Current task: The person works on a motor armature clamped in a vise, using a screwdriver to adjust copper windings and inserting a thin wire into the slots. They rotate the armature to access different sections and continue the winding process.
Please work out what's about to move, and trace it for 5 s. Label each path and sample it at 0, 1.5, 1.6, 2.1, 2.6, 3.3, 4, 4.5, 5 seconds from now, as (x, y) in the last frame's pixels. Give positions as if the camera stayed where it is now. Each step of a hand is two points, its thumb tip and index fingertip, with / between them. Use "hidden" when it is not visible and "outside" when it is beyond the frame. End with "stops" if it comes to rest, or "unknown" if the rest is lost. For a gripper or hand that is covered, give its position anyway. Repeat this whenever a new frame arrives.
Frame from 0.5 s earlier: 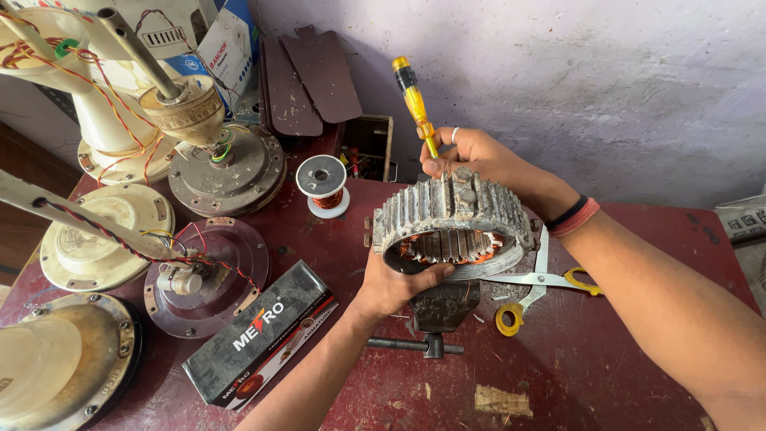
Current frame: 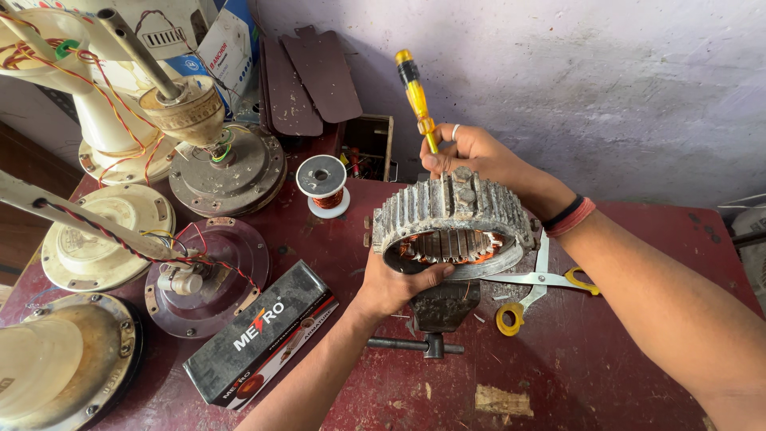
yellow and black screwdriver: (421, 110) (407, 113) (403, 122) (470, 84) (549, 342) (554, 365) (565, 415) stops
right hand: (427, 163)/(424, 161) (420, 176)/(415, 174) (419, 177)/(417, 177) (468, 124)/(458, 118) (543, 366)/(549, 368) (475, 287)/(487, 288) (479, 278)/(472, 269) (463, 283)/(467, 277) (479, 283)/(468, 300)

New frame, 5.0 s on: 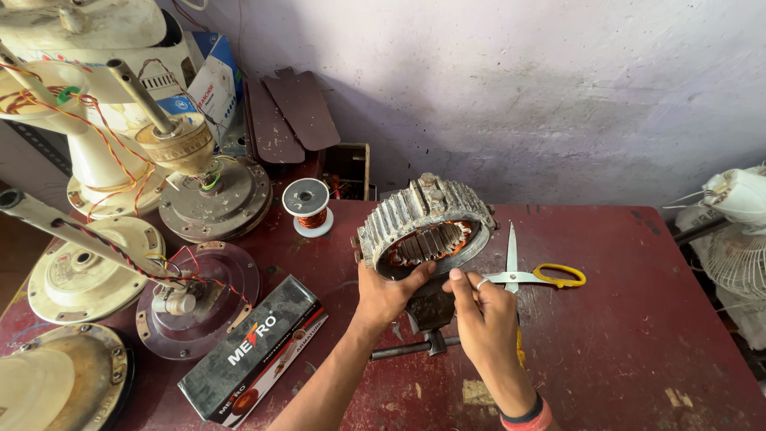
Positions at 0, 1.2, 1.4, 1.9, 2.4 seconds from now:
right hand: (453, 273)/(446, 291) (451, 261)/(444, 229) (449, 260)/(445, 227) (451, 261)/(447, 224) (490, 263)/(483, 221)

